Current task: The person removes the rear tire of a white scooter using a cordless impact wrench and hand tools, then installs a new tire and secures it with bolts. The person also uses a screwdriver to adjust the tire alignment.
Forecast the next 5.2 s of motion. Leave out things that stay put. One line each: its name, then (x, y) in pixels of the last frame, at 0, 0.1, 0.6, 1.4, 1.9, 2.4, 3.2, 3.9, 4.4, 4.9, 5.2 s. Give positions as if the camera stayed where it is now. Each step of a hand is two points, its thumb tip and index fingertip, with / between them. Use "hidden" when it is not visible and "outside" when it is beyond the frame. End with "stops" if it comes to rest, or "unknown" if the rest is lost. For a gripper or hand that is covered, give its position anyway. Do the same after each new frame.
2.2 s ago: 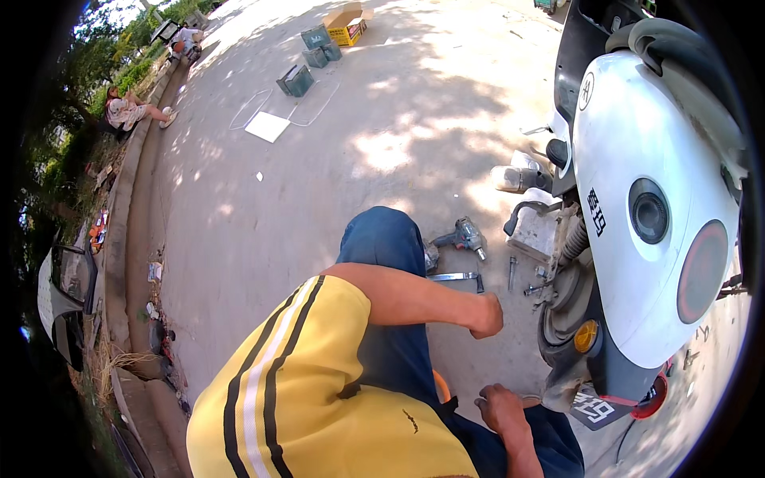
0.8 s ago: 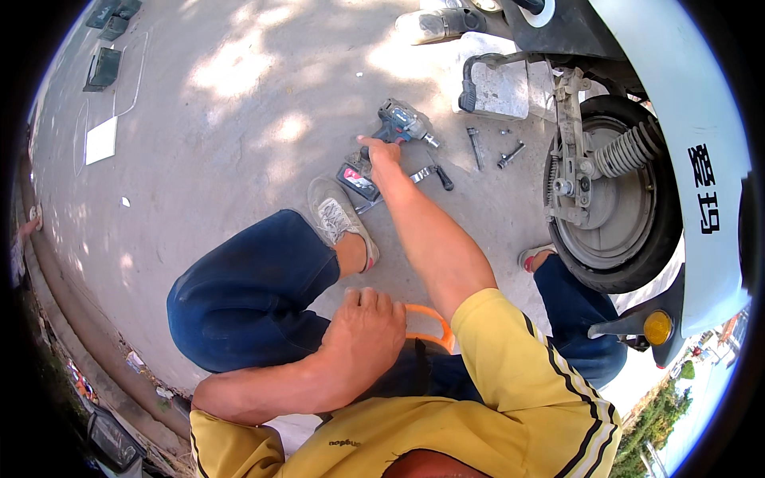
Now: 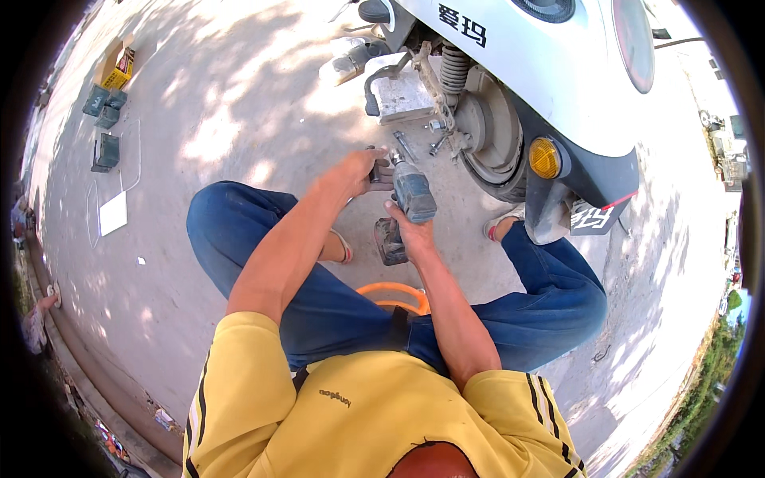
cordless impact wrench: (405, 209) (408, 219) (434, 248) (424, 251) (427, 255) (447, 255) (446, 243) stops
long dark socket: hidden hidden hidden (414, 189) (435, 189) (456, 190) (452, 185) (453, 178) stops
short silver socket: (396, 157) (397, 165) (410, 193) (391, 145) stops
left hand: (387, 153)/(389, 164) (395, 157)/(399, 163) (410, 173)/(411, 179) (416, 200)/(411, 189) (394, 206)/(394, 203) (430, 153)/(431, 152) (440, 147)/(446, 145) stops
right hand: (387, 208)/(393, 205) (389, 218)/(397, 217) (417, 240)/(426, 236) (420, 227)/(423, 228) (413, 237)/(415, 240) (456, 230)/(446, 233) (456, 227)/(438, 228) (443, 220)/(440, 226) stops

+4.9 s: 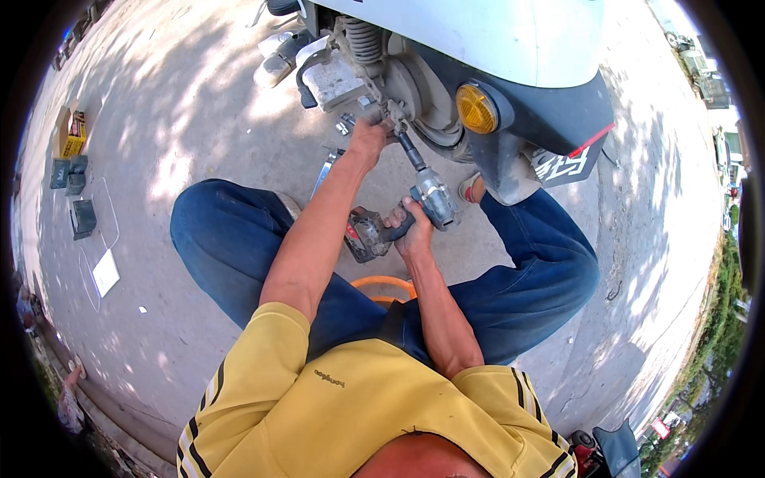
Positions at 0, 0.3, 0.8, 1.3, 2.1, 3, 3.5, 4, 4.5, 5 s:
cordless impact wrench: (408, 220) (407, 221) (405, 225) (405, 238) (406, 226) stops
long dark socket: (410, 149) (412, 149) (408, 165) (401, 193) (405, 191) (405, 191) (405, 191) (405, 191) (405, 191) hidden
thin metal brake cable: hidden hidden hidden hidden hidden hidden hidden (404, 124) (384, 96) (400, 96)
left hand: (391, 120)/(398, 116) (394, 119)/(400, 116) (397, 118)/(402, 118) (394, 123)/(401, 124) (398, 115)/(404, 117) (397, 153)/(393, 155) (394, 142)/(385, 143) (386, 148)/(381, 157) (370, 71)/(381, 69) (387, 73)/(395, 74)
right hand: (408, 197)/(407, 205) (408, 198)/(409, 205) (410, 205)/(405, 209) (407, 215)/(405, 223) (418, 141)/(411, 135) (417, 145)/(414, 141) (419, 142)/(418, 139) (415, 145)/(420, 143) (413, 137)/(412, 139) (406, 142)/(404, 145)

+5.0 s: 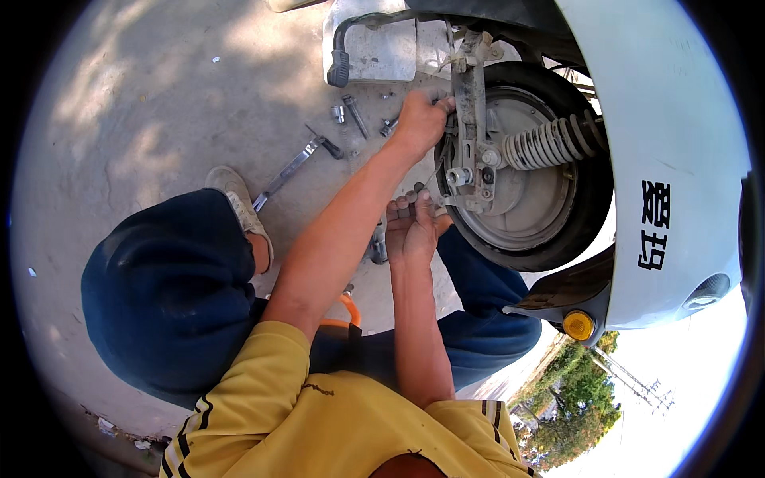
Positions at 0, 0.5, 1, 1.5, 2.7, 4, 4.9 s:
thin metal brake cable: (445, 134) (446, 134) (449, 134) (450, 135) (451, 133) (459, 130) (450, 115)
left hand: (449, 102)/(453, 106) (453, 92)/(458, 92) (455, 92)/(461, 92) (457, 92)/(460, 93) (454, 114)/(456, 109) (448, 92)/(448, 109) (445, 81)/(452, 93)
right hand: (428, 192)/(422, 191) (427, 184)/(420, 180) (434, 187)/(424, 183) (441, 189)/(431, 185) (445, 182)/(437, 176) (449, 189)/(436, 185) (444, 173)/(430, 174)

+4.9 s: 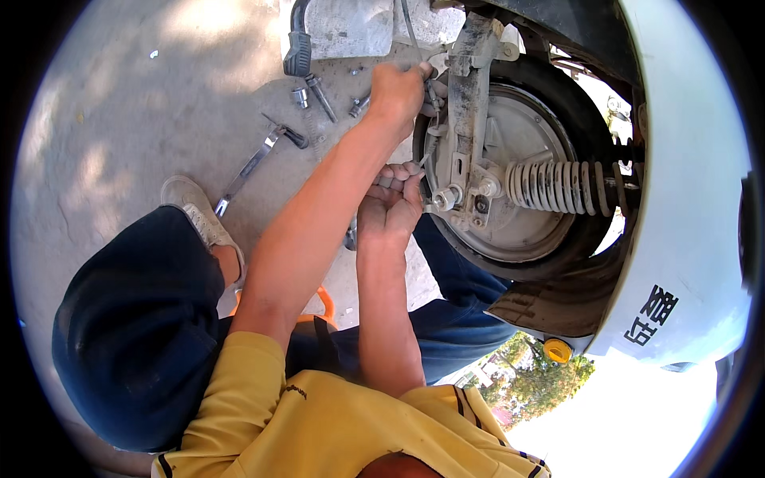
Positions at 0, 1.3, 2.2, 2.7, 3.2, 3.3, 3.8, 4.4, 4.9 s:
thin metal brake cable: (433, 102) (400, 96) (383, 66) (343, 117) (283, 63) (301, 68) (527, 137) (519, 172) (519, 172)
left hand: (429, 63)/(437, 76) (381, 64)/(391, 74) (355, 39)/(367, 44) (356, 90)/(358, 90) (275, 65)/(275, 52) (294, 78)/(295, 64) (510, 86)/(487, 75) (423, 118)/(411, 116) (445, 177)/(440, 162)
right hand: (424, 171)/(408, 173) (434, 123)/(410, 126) (417, 52)/(389, 60) (303, 171)/(329, 130) (318, 239)/(319, 213) (316, 239)/(317, 213) (320, 241)/(321, 218) (330, 240)/(330, 221) (406, 211)/(412, 193)

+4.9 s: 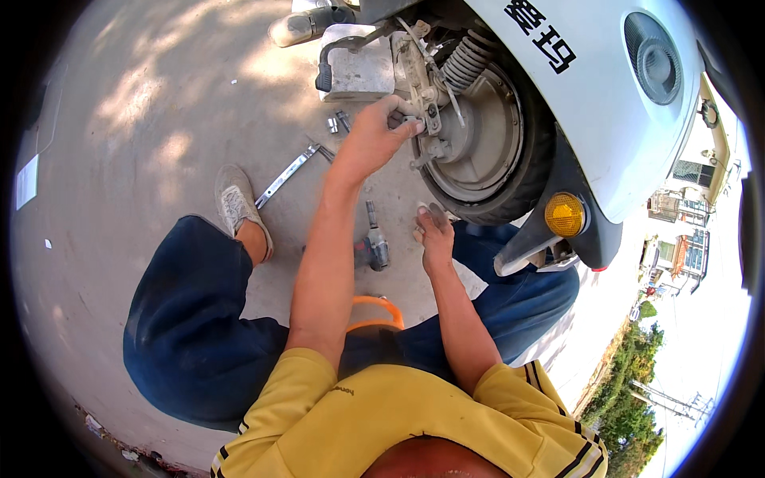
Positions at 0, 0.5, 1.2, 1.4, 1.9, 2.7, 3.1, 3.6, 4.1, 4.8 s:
scooter rear wheel with black tire: (480, 134) (480, 134) (480, 134) (480, 134) (473, 139) (461, 147) (443, 145) (450, 157) (445, 138) (440, 146)
left hand: (418, 127)/(415, 120) (411, 125)/(405, 112) (382, 132)/(384, 136) (382, 138)/(384, 141) (402, 156)/(392, 157) (375, 214)/(361, 198) (359, 211)/(350, 193) (310, 153)/(296, 133) (309, 185)/(295, 161) (312, 211)/(299, 186)
right hand: (420, 211)/(427, 205) (443, 205)/(480, 187) (438, 207)/(459, 189) (454, 207)/(465, 190) (447, 210)/(450, 195) (441, 219)/(460, 193) (444, 194)/(444, 178) (486, 142)/(467, 138) (489, 113)/(465, 124) (482, 125)/(466, 141)

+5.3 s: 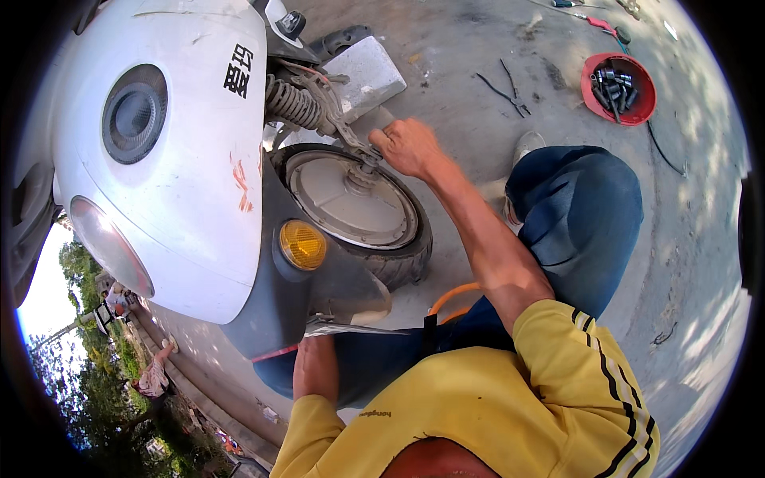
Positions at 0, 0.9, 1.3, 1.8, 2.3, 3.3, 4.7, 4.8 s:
scooter rear wheel with black tire: (353, 206) (397, 192) (418, 176) (426, 157) (423, 122) (448, 98) (451, 89) (451, 88)
left hand: (337, 275)/(324, 260) (414, 250)/(406, 234) (415, 217)/(424, 216) (443, 201)/(458, 200) (478, 164)/(481, 170) (470, 149)/(418, 144) (415, 112)/(414, 121) (415, 113)/(416, 122)
right hand: (376, 134)/(390, 146) (394, 125)/(409, 133) (409, 114)/(421, 117) (406, 97)/(416, 104) (402, 78)/(410, 72) (430, 41)/(436, 25) (412, 52)/(417, 26) (414, 56)/(417, 26)

